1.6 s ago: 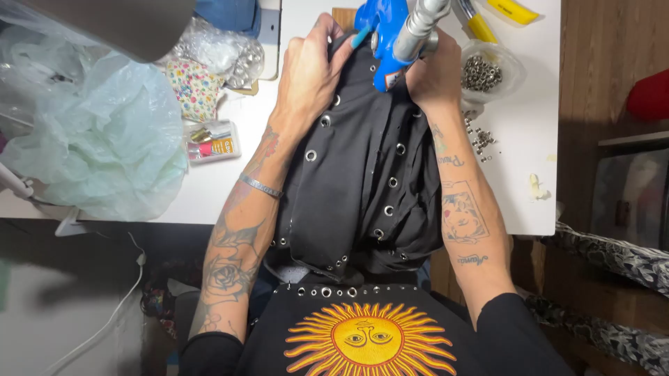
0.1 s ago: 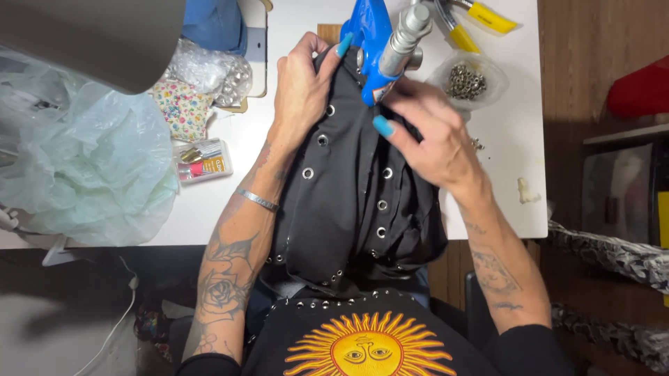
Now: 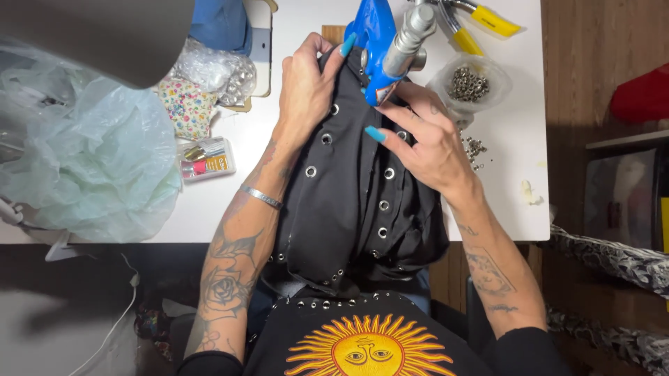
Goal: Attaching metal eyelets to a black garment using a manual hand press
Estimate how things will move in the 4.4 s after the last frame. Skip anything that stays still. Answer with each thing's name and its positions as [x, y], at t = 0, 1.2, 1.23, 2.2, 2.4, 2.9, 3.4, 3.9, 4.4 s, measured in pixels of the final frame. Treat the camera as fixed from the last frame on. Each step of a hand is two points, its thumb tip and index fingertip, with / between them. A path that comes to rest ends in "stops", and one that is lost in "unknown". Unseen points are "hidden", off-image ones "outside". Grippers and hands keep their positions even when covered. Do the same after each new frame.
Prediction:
black garment with eyelets: [358, 183] [366, 188] [367, 191] [370, 264] [369, 267] [349, 290] [349, 294] [353, 299] [365, 267]
strip of pale masking tape: hidden hidden hidden [372, 259] [375, 264] [354, 289] [355, 294] [358, 296] hidden
small metal eyelet: hidden hidden hidden [370, 188] [370, 188] [374, 158] [379, 121] hidden hidden
left hand: [344, 45]/[326, 64] [347, 61]/[335, 86] [345, 69]/[335, 91] [329, 247]/[333, 250] [335, 261]/[338, 267] [315, 285]/[315, 294] [311, 293]/[315, 302] [316, 292]/[318, 298] [371, 252]/[361, 213]
right hand: [378, 128]/[378, 102] [428, 98]/[424, 95] [423, 104]/[419, 105] [427, 285]/[427, 298] [464, 271]/[445, 234] [351, 195]/[370, 188] [390, 118]/[389, 107] [376, 107]/[372, 102] [408, 240]/[405, 228]

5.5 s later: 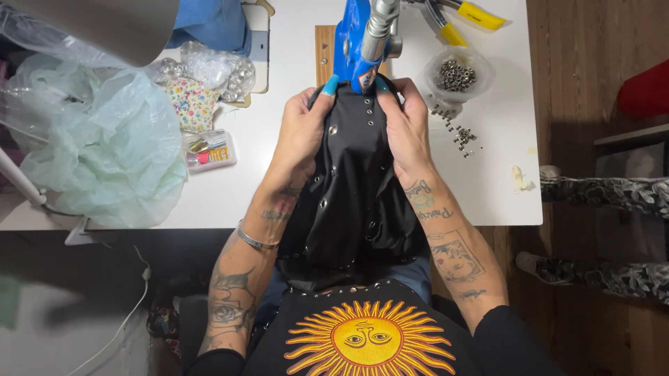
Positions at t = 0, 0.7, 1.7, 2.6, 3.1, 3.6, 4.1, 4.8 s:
black garment with eyelets: [353, 183] [338, 167] [333, 169] [350, 163] [356, 160] [352, 164] [357, 161] [338, 170]
left hand: [330, 96]/[329, 107] [323, 46]/[305, 72] [321, 58]/[302, 79] [333, 47]/[311, 69] [332, 52]/[317, 74] [334, 58]/[334, 67] [338, 52]/[319, 73] [328, 57]/[315, 75]
right hand: [379, 81]/[378, 88] [365, 50]/[355, 54] [366, 70]/[365, 63] [467, 173]/[486, 137] [474, 189]/[484, 151] [465, 211]/[477, 179] [471, 212]/[468, 214] [360, 90]/[366, 88]

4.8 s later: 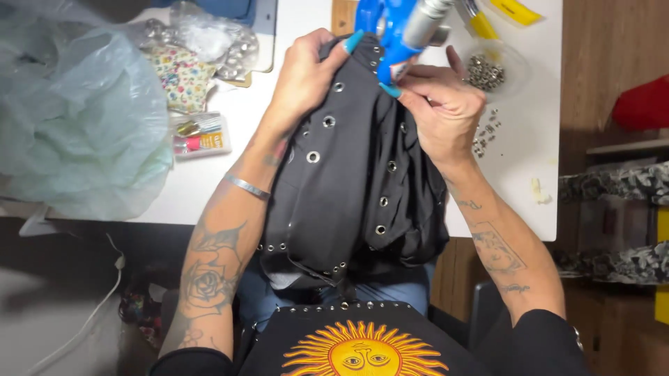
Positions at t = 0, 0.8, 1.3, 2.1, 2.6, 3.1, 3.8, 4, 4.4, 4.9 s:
metal press lever with blue grip: hidden hidden hidden hidden outside [549, 58] [542, 47] outside hidden hidden
left hand: [352, 40]/[334, 60] [352, 37]/[327, 63] [350, 39]/[331, 64] [353, 37]/[332, 58] [349, 37]/[329, 60] [351, 35]/[327, 61] [347, 43]/[326, 64] [351, 34]/[326, 58] [352, 39]/[338, 60] [356, 26]/[352, 45]
right hand: [388, 84]/[397, 83] [375, 90]/[377, 79] [370, 89]/[372, 73] outside outside [558, 206]/[609, 186] outside/[635, 74] outside/[557, 3] [438, 36]/[440, 29] [428, 56]/[432, 52]

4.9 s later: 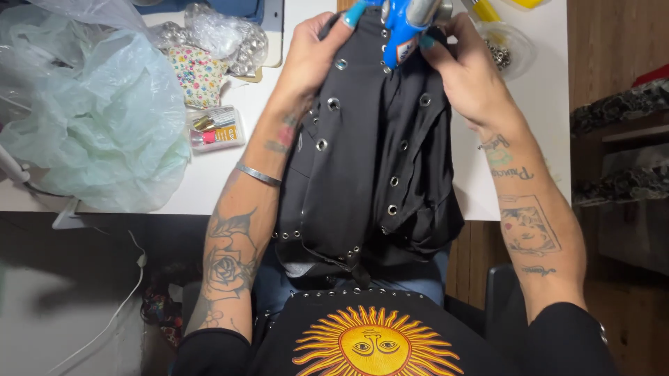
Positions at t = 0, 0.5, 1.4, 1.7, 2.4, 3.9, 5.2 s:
black garment with eyelets: [366, 157] [372, 168] outside outside outside [360, 286] [354, 291]
left hand: [356, 15]/[352, 35] [367, 53]/[357, 68] [468, 365]/[409, 350] outside outside [304, 267]/[320, 254] [346, 317]/[348, 302]
right hand: [426, 40]/[430, 36] [418, 93]/[412, 88] outside outside outside/[515, 374] [362, 350]/[370, 306] [362, 370]/[358, 355]

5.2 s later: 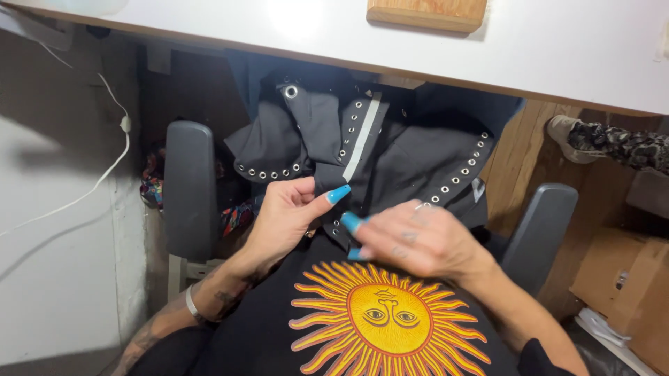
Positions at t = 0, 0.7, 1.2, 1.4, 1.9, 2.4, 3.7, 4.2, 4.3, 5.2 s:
black garment with eyelets: [361, 162] [347, 164] [349, 168] [352, 168] [366, 160] [379, 154] [345, 170] [339, 164] stops
strip of pale masking tape: [362, 141] [360, 140] [363, 151] [364, 150] [388, 125] [426, 98] [382, 129] [366, 132] [366, 136] [377, 125]
left hand: [346, 195]/[350, 182] [342, 204]/[354, 196] [342, 208]/[358, 196] [336, 211]/[350, 201] [370, 170]/[385, 154] [381, 172]/[396, 150] [331, 182]/[347, 183] [294, 176]/[297, 148] [294, 181]/[301, 154] [289, 189]/[293, 156]
right hand: [358, 246]/[355, 230] [365, 188]/[362, 187] [378, 194]/[365, 189] [377, 197]/[365, 194] [412, 146]/[399, 146] [450, 85]/[441, 94] [420, 108]/[410, 115] [403, 117]/[392, 120] [402, 116]/[392, 119] [421, 104]/[410, 111]

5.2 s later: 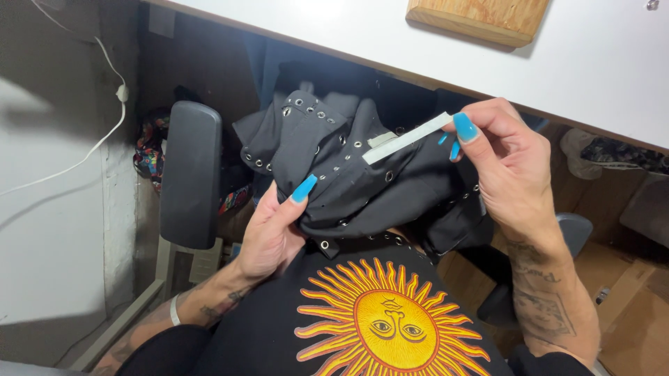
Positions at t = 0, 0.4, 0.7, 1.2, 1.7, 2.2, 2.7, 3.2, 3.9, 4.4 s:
strip of pale masking tape: [408, 138] [407, 141] [411, 139] [425, 135] [431, 138] [426, 141] stops
left hand: [303, 193]/[309, 156] [300, 193]/[310, 164] [299, 193]/[307, 157] [297, 198]/[311, 168] [293, 195]/[308, 169] [286, 164]/[335, 158] [306, 173]/[316, 150] [301, 179]/[312, 154] stops
right hand: [460, 123]/[446, 127] [459, 124]/[445, 128] [464, 119]/[451, 126] [485, 115]/[471, 121] [495, 117]/[480, 122] [491, 120]/[476, 127] [490, 122]/[476, 127] [485, 123]/[472, 128] [489, 125]/[474, 132] [492, 124]/[475, 131]

